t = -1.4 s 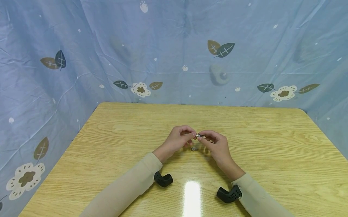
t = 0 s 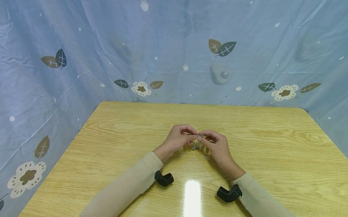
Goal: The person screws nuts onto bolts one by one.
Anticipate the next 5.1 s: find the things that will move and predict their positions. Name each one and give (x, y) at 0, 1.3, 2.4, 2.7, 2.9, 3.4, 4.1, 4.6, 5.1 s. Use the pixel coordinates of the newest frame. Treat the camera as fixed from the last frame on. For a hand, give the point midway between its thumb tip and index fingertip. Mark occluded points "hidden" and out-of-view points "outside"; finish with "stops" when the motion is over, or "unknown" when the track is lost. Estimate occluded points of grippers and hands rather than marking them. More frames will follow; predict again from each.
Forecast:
medium silver bolt: (199, 136) (199, 136) (200, 136) (200, 136) (199, 134) (198, 133) (196, 140) (194, 142) (194, 143)
small silver nut: (198, 136) (199, 136) (198, 136) (199, 136) (197, 134) (196, 133) (193, 139) (193, 142) (192, 143)
left hand: (199, 136) (198, 134) (199, 136) (199, 136) (198, 135) (196, 133) (194, 141) (192, 144) (192, 143)

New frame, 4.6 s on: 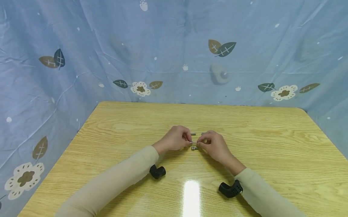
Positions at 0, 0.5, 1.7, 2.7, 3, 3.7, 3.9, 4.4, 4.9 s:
left hand: (192, 144) (191, 144) (184, 134) (187, 135) (188, 134) (189, 135) (190, 134) stops
right hand: (198, 144) (198, 144) (204, 135) (203, 136) (203, 135) stops

